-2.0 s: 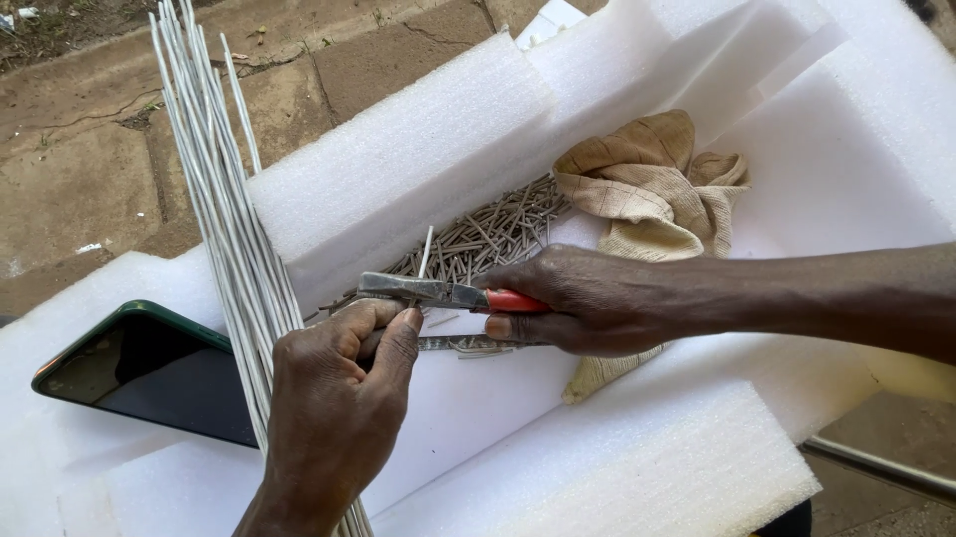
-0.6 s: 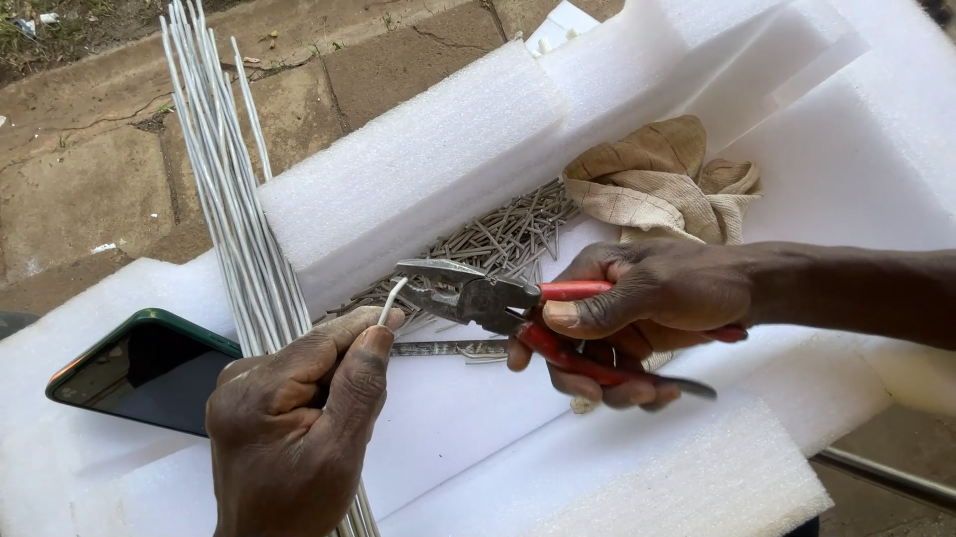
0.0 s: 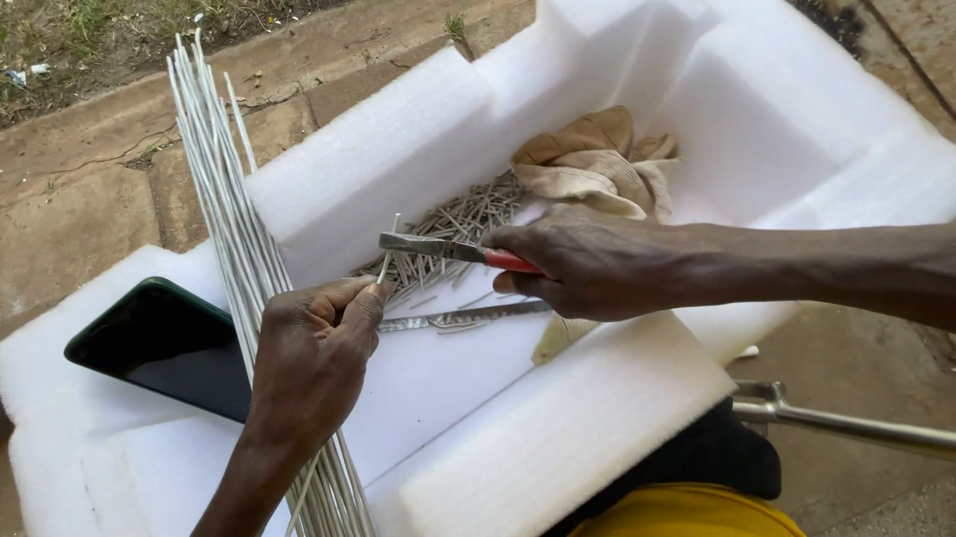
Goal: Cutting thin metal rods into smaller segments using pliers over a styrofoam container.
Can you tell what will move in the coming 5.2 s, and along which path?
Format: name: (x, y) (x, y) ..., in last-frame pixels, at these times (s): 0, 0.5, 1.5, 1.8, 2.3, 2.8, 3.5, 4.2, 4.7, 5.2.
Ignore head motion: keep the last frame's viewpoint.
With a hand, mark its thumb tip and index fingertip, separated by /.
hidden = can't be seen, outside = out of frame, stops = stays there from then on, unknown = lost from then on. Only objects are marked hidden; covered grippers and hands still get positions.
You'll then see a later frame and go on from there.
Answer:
red-handled pliers: (485, 257) (475, 261) (460, 272) (451, 283) (461, 313) (456, 268) (448, 279) stops
thin metal rod: (379, 279) (358, 281) (357, 287) (368, 291) (387, 293) (344, 280) (354, 286) (374, 282) (378, 277) (385, 274)
left hand: (385, 282)/(354, 347) (365, 285)/(365, 351) (354, 295)/(325, 362) (369, 298)/(358, 358) (384, 303)/(376, 362) (344, 293)/(352, 353) (361, 294)/(376, 326) (387, 282)/(390, 314) (380, 291)/(389, 344) (384, 285)/(390, 336)
right hand: (498, 284)/(506, 278) (497, 287)/(479, 283) (476, 299)/(473, 298) (476, 304)/(473, 313) (478, 338)/(509, 329) (458, 294)/(492, 305) (448, 306)/(471, 314) (451, 309)/(481, 305) (461, 304)/(421, 285) (452, 302)/(471, 306)

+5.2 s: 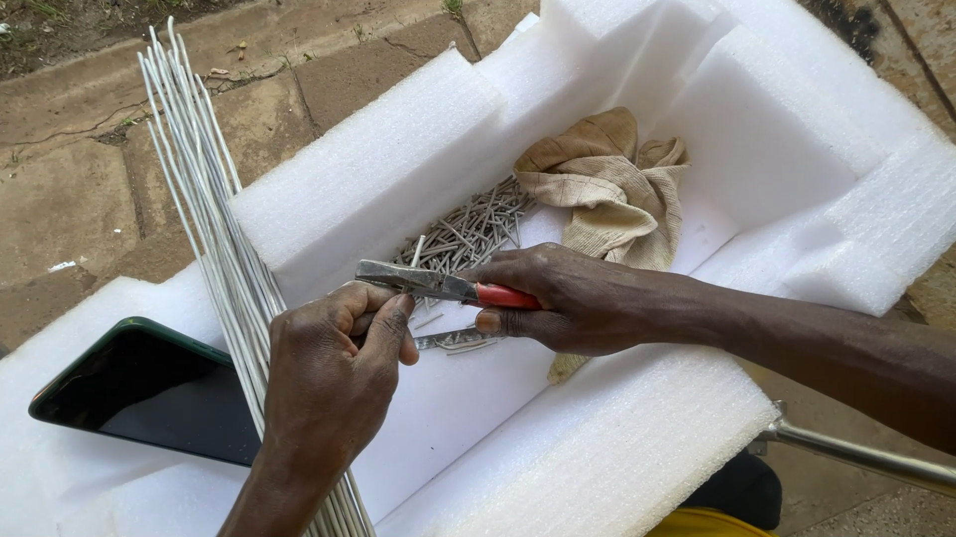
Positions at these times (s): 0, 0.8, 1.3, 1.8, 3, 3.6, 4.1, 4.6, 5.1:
red-handled pliers: (475, 294) (479, 283) (485, 294) (483, 271) (481, 294) (481, 278) (475, 300) (479, 287) (479, 333)
thin metal rod: (408, 289) (371, 280) (372, 278) (371, 275) (372, 273) (369, 287) (356, 281) (323, 274) (341, 307)
left hand: (406, 301)/(411, 354) (370, 295)/(381, 341) (371, 297)/(375, 298) (375, 284)/(331, 357) (373, 291)/(390, 289) (366, 302)/(326, 365) (355, 286)/(359, 338) (335, 304)/(355, 271) (340, 348)/(372, 344)
right hand: (475, 320)/(492, 324) (478, 307)/(507, 316) (486, 323)/(480, 348) (510, 285)/(474, 260) (478, 325)/(466, 350) (492, 300)/(448, 263) (475, 320)/(479, 346) (473, 306)/(495, 331) (487, 360)/(510, 378)

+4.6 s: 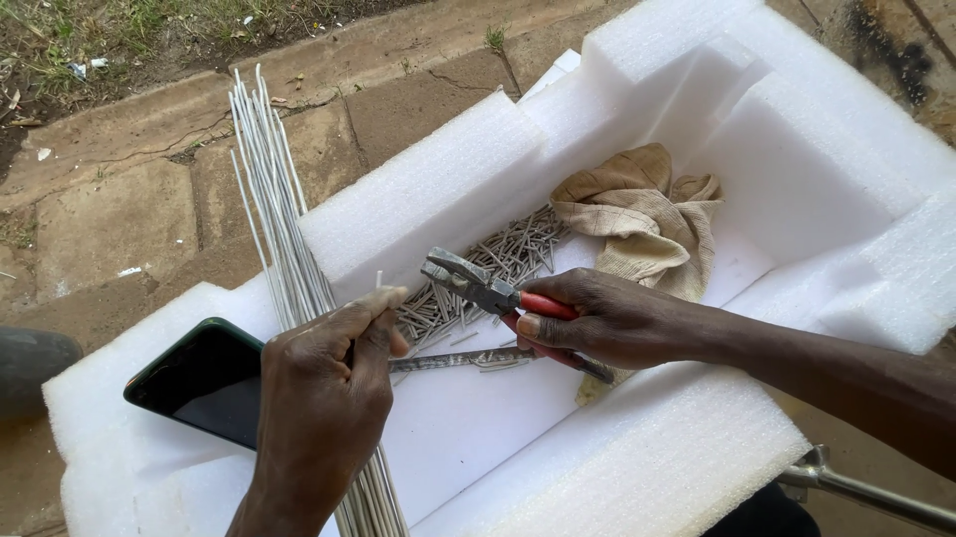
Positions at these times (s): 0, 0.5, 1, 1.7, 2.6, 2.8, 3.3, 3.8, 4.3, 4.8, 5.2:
red-handled pliers: (517, 306) (515, 349) (515, 306) (514, 294) (507, 306) (507, 302) (504, 300) (496, 298) (505, 290) (517, 299) (510, 287)
thin metal rod: (378, 286) (391, 317) (410, 296) (439, 297) (447, 300) (445, 296) (446, 286) (410, 277) (413, 273) (416, 265) (422, 280)
left hand: (387, 314)/(406, 285) (388, 354)/(416, 353) (412, 311)/(415, 325) (437, 312)/(440, 293) (436, 314)/(464, 324) (432, 313)/(459, 303) (433, 297)/(455, 298) (402, 289)/(417, 316) (408, 283)/(415, 313) (411, 284)/(417, 272) (406, 293)/(428, 303)
right hand: (510, 323)/(530, 349) (521, 374)/(542, 394) (514, 328)/(521, 355) (520, 317)/(516, 326) (512, 326)/(515, 329) (513, 326)/(514, 325) (500, 342)/(511, 336) (493, 322)/(524, 330) (501, 316)/(535, 326) (521, 322)/(502, 340) (530, 302)/(512, 282)

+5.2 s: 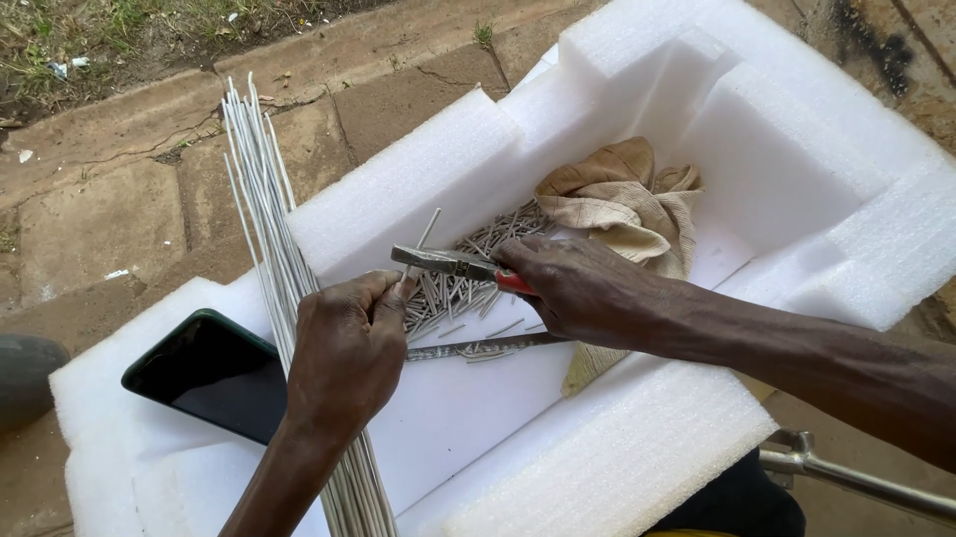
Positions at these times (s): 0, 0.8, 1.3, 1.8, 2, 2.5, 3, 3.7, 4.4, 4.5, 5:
thin metal rod: (408, 268) (405, 266) (391, 258) (382, 252) (379, 252) (408, 262) (410, 250) (437, 256) (436, 251) (418, 243) (403, 245)
left hand: (393, 281)/(415, 292) (395, 287)/(424, 284) (375, 283)/(409, 260) (374, 275)/(392, 250) (372, 275)/(387, 248) (401, 270)/(405, 260) (403, 266)/(424, 289) (427, 273)/(451, 291) (423, 272)/(450, 290) (405, 267)/(433, 285) (386, 264)/(421, 275)
right hand: (516, 289)/(499, 270) (501, 299)/(494, 280) (480, 288)/(504, 331) (491, 288)/(494, 300) (493, 297)/(489, 310) (495, 304)/(498, 306) (491, 304)/(487, 304) (483, 314)/(521, 317) (480, 310)/(507, 317) (482, 310)/(508, 317) (488, 292)/(520, 307)

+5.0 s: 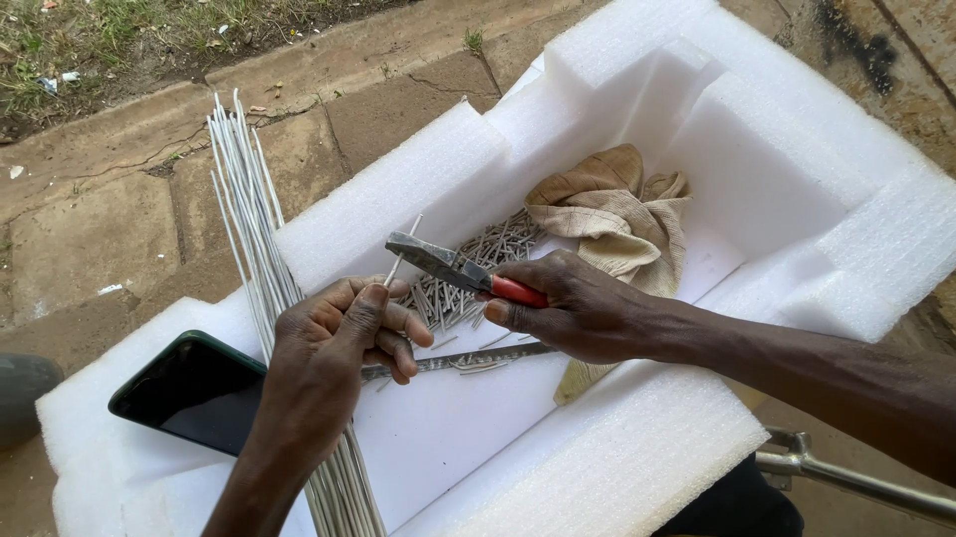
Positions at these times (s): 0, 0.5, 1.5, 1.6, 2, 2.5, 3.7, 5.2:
red-handled pliers: (490, 285) (500, 298) (495, 291) (499, 299) (494, 286) (498, 306) (501, 270) (505, 261)
thin metal rod: (397, 264) (391, 270) (400, 275) (395, 278) (407, 282) (391, 284) hidden hidden
left hand: (381, 284)/(417, 293) (380, 283)/(413, 276) (390, 295)/(422, 324) (386, 298)/(421, 318) (396, 299)/(430, 335) (393, 294)/(425, 299) (350, 362)/(306, 385) (389, 318)/(398, 278)
right hand: (484, 310)/(516, 323) (504, 311)/(481, 340) (496, 320)/(513, 325) (501, 329)/(483, 341) (515, 312)/(485, 283) (498, 327)/(486, 353) (497, 281)/(505, 314) (497, 271)/(504, 305)

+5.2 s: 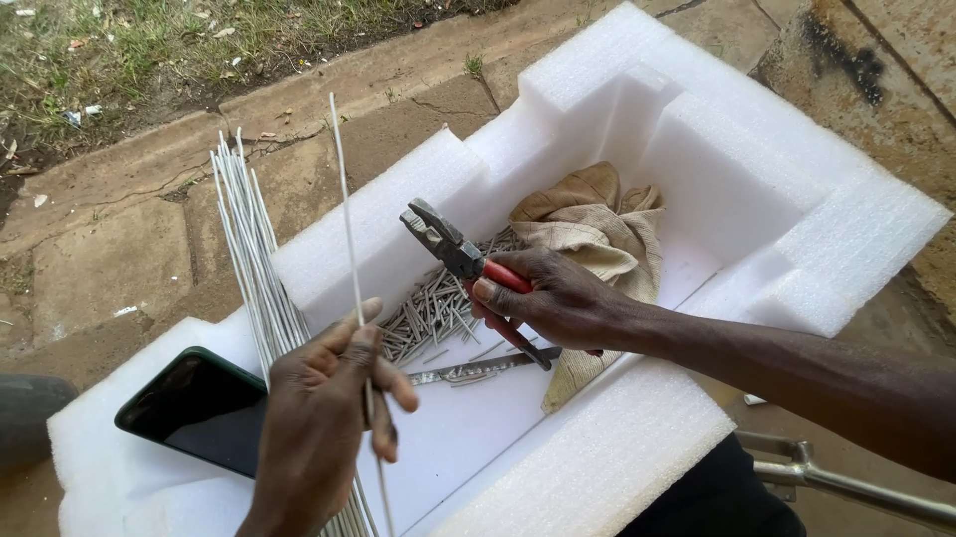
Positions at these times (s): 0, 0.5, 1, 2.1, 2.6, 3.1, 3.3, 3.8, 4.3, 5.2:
red-handled pliers: (481, 276) (481, 275) (486, 273) (500, 248) (485, 271) (471, 307) stops
thin metal rod: (361, 316) (102, 389) hidden (360, 365) (360, 365) (366, 327) (382, 316) (404, 328) (408, 327) (412, 316)
left hand: (368, 331)/(381, 294) (35, 21)/(89, 29) outside/(199, 5) (326, 465)/(342, 399) (333, 429)/(343, 403) (380, 327)/(369, 298) (381, 319)/(399, 342) (399, 342)/(423, 315) (404, 338)/(426, 309) (406, 326)/(427, 309)
right hand: (472, 285)/(482, 317) (473, 284)/(482, 318) (480, 277)/(486, 309) (491, 260)/(497, 282) (477, 288)/(498, 306) (473, 329)/(492, 332) (473, 324)/(502, 329) (470, 337)/(498, 339) (469, 334)/(495, 337) (473, 352)/(482, 345)

